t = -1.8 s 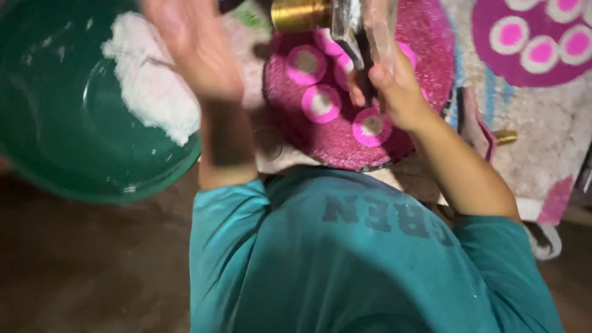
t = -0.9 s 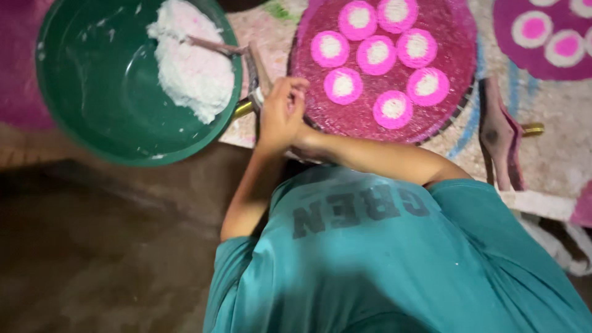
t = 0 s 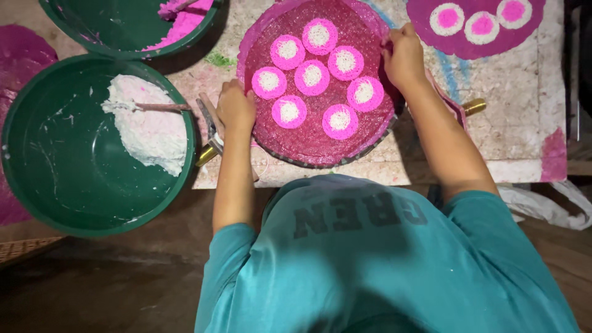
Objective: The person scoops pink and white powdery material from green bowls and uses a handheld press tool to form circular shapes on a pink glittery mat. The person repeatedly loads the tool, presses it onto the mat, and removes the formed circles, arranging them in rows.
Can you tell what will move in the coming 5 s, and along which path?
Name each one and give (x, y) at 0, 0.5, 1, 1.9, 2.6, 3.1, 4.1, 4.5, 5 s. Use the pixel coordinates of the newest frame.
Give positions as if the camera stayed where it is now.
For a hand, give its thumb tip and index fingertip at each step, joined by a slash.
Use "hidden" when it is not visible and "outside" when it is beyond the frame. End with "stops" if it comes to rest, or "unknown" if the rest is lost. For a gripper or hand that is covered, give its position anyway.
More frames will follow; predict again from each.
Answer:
wooden dough press with brass nozzle: (212, 137) (212, 137) (212, 137) (212, 137) (240, 131) (269, 126) (435, 41) (322, 129) (236, 193)
dark pink mat with eight pink-rimmed circles: (316, 81) (318, 78) outside outside stops
stack of pink glittery mats on a round tray: hidden (315, 160) (315, 160) (354, 67) (317, 55) stops
thin white ring: (261, 158) (261, 158) (261, 158) (261, 158) (261, 158) (274, 139) (304, 94) (275, 101) (275, 101)
left hand: (250, 91)/(241, 85) (249, 78)/(246, 79) outside (312, 3)/outside (231, 157)/(211, 141) (249, 159)/(232, 138) (309, 116)/(312, 102) (309, 147)/(295, 110) (181, 244)/(183, 206)
right hand: (384, 50)/(386, 39) (380, 36)/(383, 32) unknown

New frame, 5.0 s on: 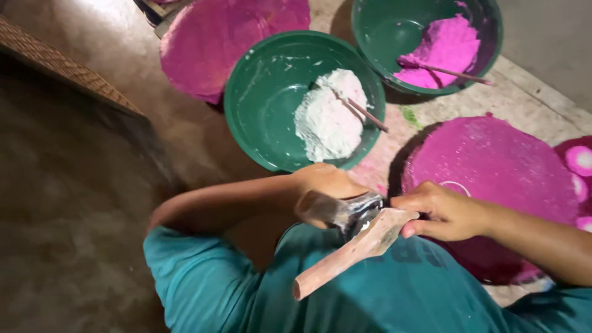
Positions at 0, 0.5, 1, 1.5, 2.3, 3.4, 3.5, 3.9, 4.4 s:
wooden dough press with brass nozzle: (365, 227) (268, 131) (283, 117) (273, 134) (246, 115) (227, 118) (229, 118) (218, 88) (285, 86)
wooden spatula with white dough: (361, 110) (361, 110) (361, 110) (361, 110) (361, 110) (356, 94) (356, 102) (376, 132) (319, 101)
left hand: (341, 228)/(369, 208) (259, 160)/(281, 157) (290, 165)/(299, 152) (276, 184)/(289, 170) (258, 150)/(268, 143) (264, 136)/(248, 121) (262, 135)/(245, 121) (261, 109)/(253, 93) (306, 110)/(306, 82)
right hand: (405, 239)/(402, 229) (397, 132)/(380, 121) (367, 138)/(355, 99) (397, 4)/outside (343, 111)/(325, 85) (371, 100)/(354, 90) (366, 108)/(349, 97) (380, 134)/(369, 126) (339, 100)/(323, 89)

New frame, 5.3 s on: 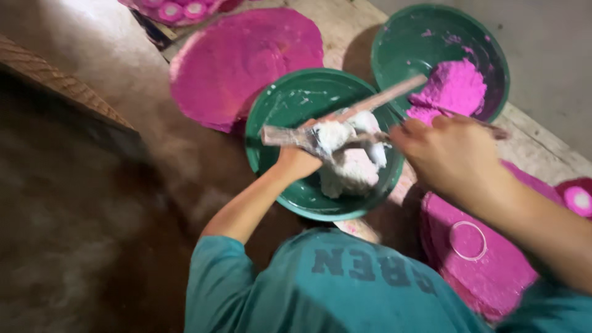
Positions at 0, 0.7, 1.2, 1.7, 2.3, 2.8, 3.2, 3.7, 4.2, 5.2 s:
wooden dough press with brass nozzle: (324, 134) (317, 130) (326, 142) (327, 119) (317, 103) (319, 91) (287, 98) (476, 223) outside (583, 291)
wooden spatula with white dough: (370, 139) (367, 144) (347, 151) (349, 124) (344, 148) (350, 142) (387, 136) (375, 165) stops
left hand: (333, 156)/(335, 129) (325, 140)/(326, 117) (329, 148)/(333, 118) (333, 129)/(336, 99) (324, 112)/(311, 80) (319, 107)/(308, 69) (304, 113)/(295, 93) (426, 243)/(443, 226) outside/(584, 317) (527, 217)/(550, 204)
right hand: (410, 153)/(401, 144) (416, 173)/(399, 151) (363, 156)/(359, 146) (369, 145)/(363, 136) (357, 165)/(355, 144) (363, 159)/(361, 141) (390, 169)/(390, 146) outside/(567, 165) outside outside/(585, 327)

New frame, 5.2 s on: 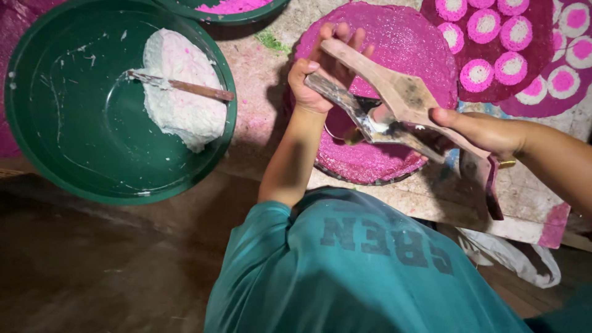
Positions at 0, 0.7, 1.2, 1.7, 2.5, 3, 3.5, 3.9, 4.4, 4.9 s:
wooden dough press with brass nozzle: (393, 109) (364, 95) (349, 95) (462, 115) (478, 140) (426, 119) (342, 105) (321, 97) (310, 84) (348, 64)
stack of pink glittery mats on a round tray: (375, 88) (375, 88) (375, 88) (375, 88) (365, 103) (354, 101) (342, 101) stops
thin white ring: (339, 128) (339, 128) (339, 128) (345, 124) (313, 95) (308, 113) (297, 116) stops
left hand: (312, 66)/(325, 37) (285, 53)/(300, 45) (279, 44)/(290, 41) (350, 125)/(347, 77) (285, 106)/(274, 73) (299, 134)/(302, 122) (238, 45)/(272, 47) (233, 48)/(255, 57) (224, 29)/(244, 40) (273, 36)/(290, 27)
right hand: (437, 114)/(421, 131) (392, 108)/(402, 130) (375, 114)/(380, 130) (493, 151)/(456, 149) (482, 198)/(452, 144) (440, 170)/(407, 136) (376, 108)/(371, 137) (348, 107)/(366, 128) (334, 98)/(341, 102) (376, 81)/(386, 97)

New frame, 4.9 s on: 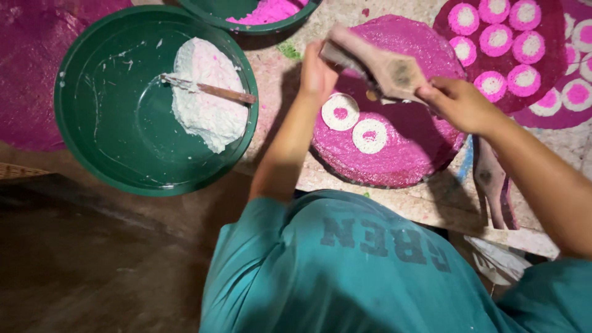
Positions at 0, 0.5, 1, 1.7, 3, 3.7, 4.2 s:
wooden dough press with brass nozzle: (393, 74) (465, 98) (506, 116) (489, 120) (491, 126) (448, 122) (363, 102)
stack of pink glittery mats on a round tray: (387, 100) (387, 100) (394, 105) (395, 118) (393, 100) stops
thin white ring: (340, 113) (347, 121) (352, 74) (345, 122) (347, 113) (349, 125) (347, 125)
left hand: (322, 47)/(338, 39) (346, 140)/(348, 92) (331, 65)/(327, 55) (333, 146)/(333, 125) (329, 132)/(321, 121) (351, 138)/(351, 116) (282, 59)/(307, 71)
right hand: (422, 90)/(428, 106) (494, 129)/(449, 128) (528, 155)/(482, 140) (513, 158)/(467, 145) (515, 166)/(468, 147) (478, 150)/(435, 148) (393, 107)/(402, 133)

